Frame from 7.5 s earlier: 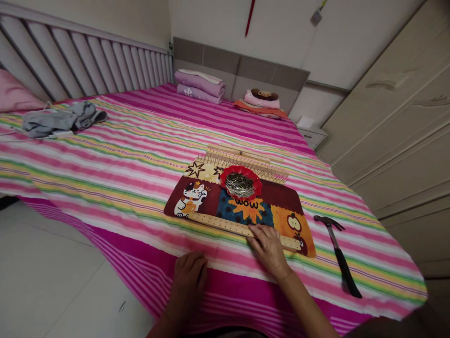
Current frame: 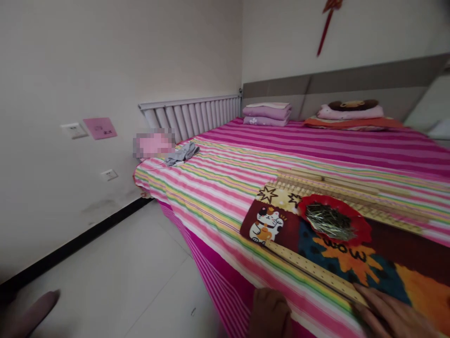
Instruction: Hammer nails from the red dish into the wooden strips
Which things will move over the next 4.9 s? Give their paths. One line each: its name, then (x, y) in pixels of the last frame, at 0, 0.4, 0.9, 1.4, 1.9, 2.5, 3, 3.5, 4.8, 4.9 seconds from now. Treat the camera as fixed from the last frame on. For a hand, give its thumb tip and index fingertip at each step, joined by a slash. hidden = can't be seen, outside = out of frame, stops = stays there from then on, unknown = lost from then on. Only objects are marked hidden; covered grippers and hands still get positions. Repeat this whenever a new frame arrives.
wooden strip with holes: (325, 275) (325, 275) (325, 275) (337, 274) (351, 280) (378, 284) stops
left hand: (287, 311)/(291, 314) (284, 305)/(290, 305) (288, 307)/(287, 301) (326, 295)/(324, 280) (358, 291)/(353, 275) (360, 284)/(351, 266) (333, 222)/(327, 220) (336, 221)/(331, 222) outside/(426, 301) outside/(433, 306)
right hand: (359, 306)/(350, 286) (359, 296)/(350, 280) (399, 320)/(393, 293) outside outside outside outside outside outside outside

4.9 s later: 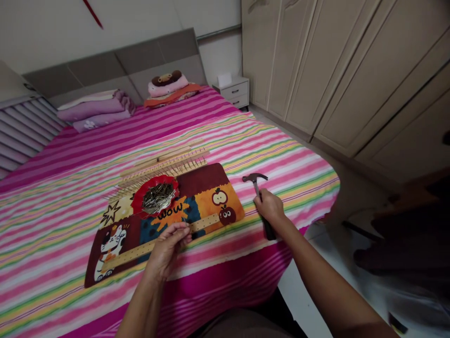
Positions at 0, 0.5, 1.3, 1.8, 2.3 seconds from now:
black-handled claw hammer: (261, 203) (261, 203) (261, 207) (265, 212) (232, 225)
small metal nail: (189, 224) (202, 218) (211, 215) (215, 215) (215, 214)
left hand: (189, 229)/(185, 226) (203, 215)/(199, 214) (215, 211)/(211, 212) (213, 215)/(214, 216) (212, 216)/(215, 217)
right hand: (258, 196)/(259, 195) (257, 194)/(260, 197) (258, 199)/(259, 203) (256, 199)/(254, 202) (234, 231)/(222, 214)

